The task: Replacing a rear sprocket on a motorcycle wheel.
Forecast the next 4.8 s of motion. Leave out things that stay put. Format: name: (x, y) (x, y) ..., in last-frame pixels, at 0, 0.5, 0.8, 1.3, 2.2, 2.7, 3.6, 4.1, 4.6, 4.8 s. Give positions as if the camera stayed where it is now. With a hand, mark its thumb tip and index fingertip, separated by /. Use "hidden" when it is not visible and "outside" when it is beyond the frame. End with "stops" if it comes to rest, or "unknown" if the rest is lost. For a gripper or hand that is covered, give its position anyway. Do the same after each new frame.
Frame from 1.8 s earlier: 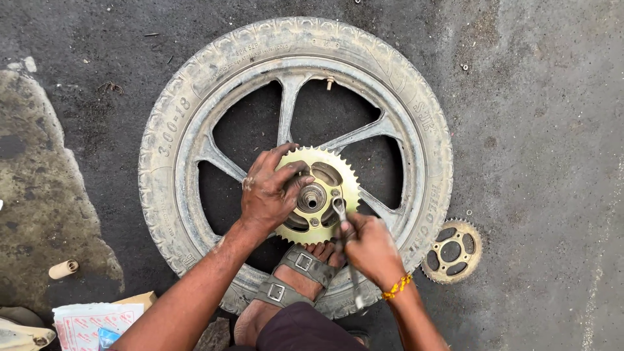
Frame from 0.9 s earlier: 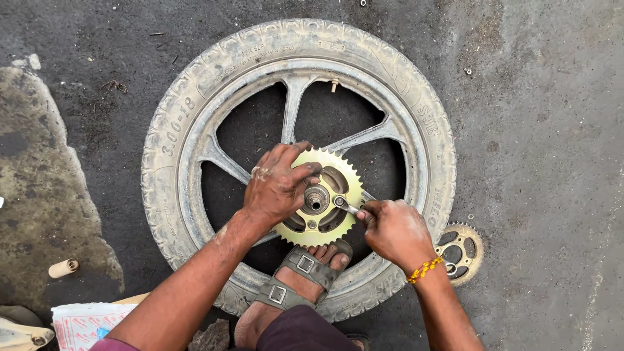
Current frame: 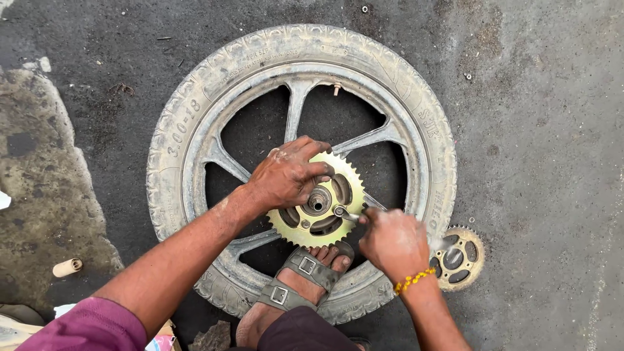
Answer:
steel ring spanner: (395, 232) (409, 191) (364, 268) (399, 230) (364, 274) (400, 207) (363, 251) (369, 254) (373, 248) (406, 210)
left hand: (313, 180)/(327, 174) (317, 186)/(323, 176) (317, 186)/(321, 175) (298, 210)/(292, 187) (290, 195)/(298, 180) (347, 210)/(297, 153) (339, 205)/(296, 145) (341, 211)/(298, 146) stops
right hand: (366, 229)/(364, 226) (374, 217)/(368, 208) (351, 243)/(347, 252) (373, 226)/(368, 222) (349, 245)/(346, 258) (375, 205)/(375, 205) (357, 240)/(359, 251) (368, 235)/(365, 246) (368, 238)/(369, 245) (380, 206)/(383, 204)

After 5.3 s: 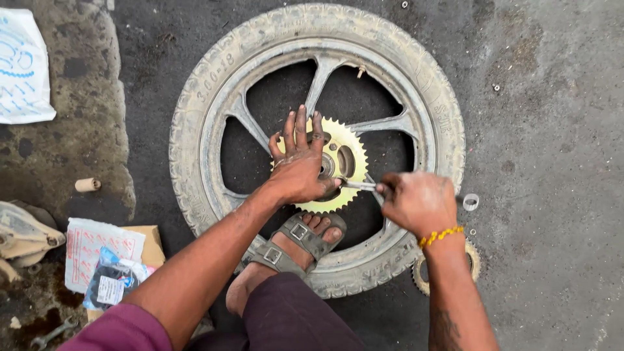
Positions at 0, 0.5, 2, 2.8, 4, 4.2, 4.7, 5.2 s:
steel ring spanner: (405, 192) (406, 180) (382, 206) (390, 136) (360, 199) (373, 198) (347, 200) (397, 130)
left hand: (337, 192)/(311, 122) (340, 191)/(313, 120) (335, 195)/(310, 125) (331, 155)/(322, 122) (331, 147)/(320, 114) (335, 152)/(320, 113) (334, 146)/(322, 112) (338, 146)/(326, 111)
right hand: (380, 186)/(384, 188) (380, 186)/(384, 189) (388, 209)/(394, 220) (380, 138)/(398, 140) (364, 193)/(364, 203) (372, 193)/(380, 203) (346, 209)/(347, 214) (392, 124)/(410, 127)

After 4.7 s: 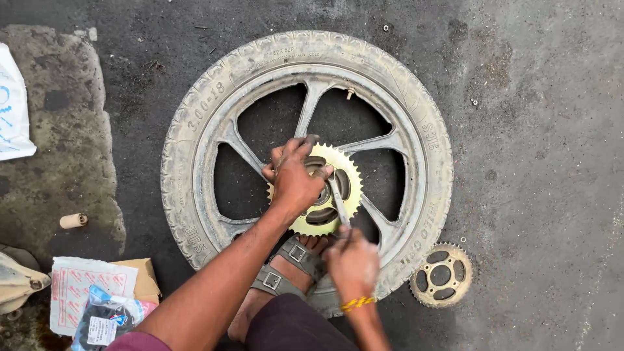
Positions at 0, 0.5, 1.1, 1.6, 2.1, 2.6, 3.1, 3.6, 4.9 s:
steel ring spanner: (345, 225) (393, 158) (372, 216) (355, 223) (372, 220) (375, 231) (363, 242) (372, 233) (365, 235)
left hand: (332, 174)/(317, 140) (335, 173)/(322, 140) (331, 180)/(317, 148) (330, 174)/(320, 146) (309, 187)/(286, 149) (313, 222)/(280, 166) (310, 219)/(276, 165) stops
right hand: (345, 234)/(346, 239) (389, 152)/(405, 154) (378, 220)/(388, 233) (365, 239)/(369, 251) (375, 218)/(371, 235) (354, 222)/(373, 231) (353, 231)/(358, 242) (353, 221)/(363, 227) (343, 228)/(348, 232)

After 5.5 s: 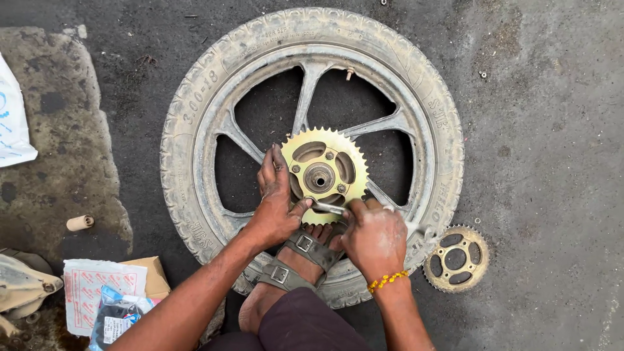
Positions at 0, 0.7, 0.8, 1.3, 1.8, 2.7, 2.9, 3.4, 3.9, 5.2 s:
steel ring spanner: (369, 217) (323, 258) (345, 241) (354, 238) (362, 227) (335, 255) (373, 210) (368, 228) (369, 218) (361, 237)
right hand: (353, 216)/(348, 206) (317, 244)/(316, 245) (336, 234)/(336, 238) (346, 230)/(344, 228) (354, 222)/(355, 226) (330, 251)/(338, 253) (360, 221)/(362, 215) (360, 227)/(364, 229) (371, 217)/(387, 220) (366, 240)/(378, 253)

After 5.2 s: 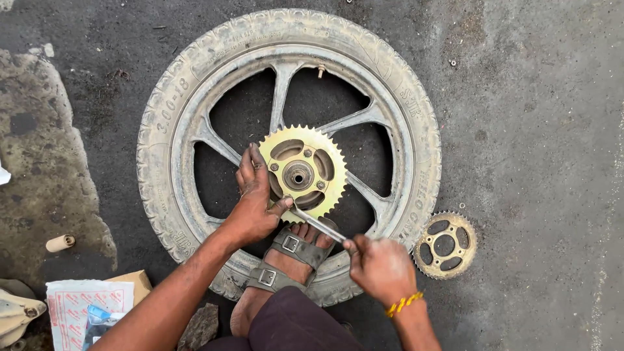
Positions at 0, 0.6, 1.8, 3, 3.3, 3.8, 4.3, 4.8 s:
steel ring spanner: (343, 241) (333, 247) (323, 260) (348, 232) (346, 237) (335, 245) (319, 251) (336, 184)
left hand: (290, 206)/(251, 150) (287, 198)/(250, 149) (293, 202)/(258, 152) (291, 202)/(256, 153) (287, 202)/(253, 151) (288, 203)/(254, 152) (287, 195)/(254, 148) (277, 171)/(257, 146)
right hand: (348, 243)/(361, 255) (336, 250)/(340, 260) (331, 269)/(333, 279) (355, 231)/(368, 244) (343, 257)/(369, 250) (338, 277)/(358, 270) (311, 264)/(321, 268) (326, 180)/(341, 184)

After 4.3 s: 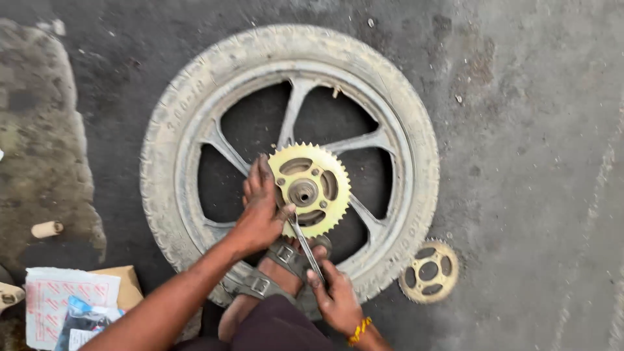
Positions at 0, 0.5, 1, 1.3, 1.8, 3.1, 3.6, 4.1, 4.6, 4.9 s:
steel ring spanner: (314, 263) (341, 201) (339, 173) (342, 180) (284, 245) hidden (372, 189) (374, 172) (324, 237) (315, 240)
left hand: (288, 205)/(260, 154) (283, 181)/(263, 153) (279, 182)/(262, 151) (276, 180)/(265, 153) (277, 176)/(270, 156) (408, 144)/(401, 145) (346, 177)/(348, 166) (273, 173)/(276, 152) (290, 178)/(283, 151) (291, 179)/(286, 154)
right hand: (304, 276)/(314, 280) (332, 197)/(346, 202) (327, 170)/(346, 174) (320, 179)/(345, 186) (283, 243)/(290, 257) (438, 205)/(426, 199) (371, 177)/(387, 184) (380, 178)/(395, 184) (338, 240)/(347, 263) (318, 249)/(320, 276)

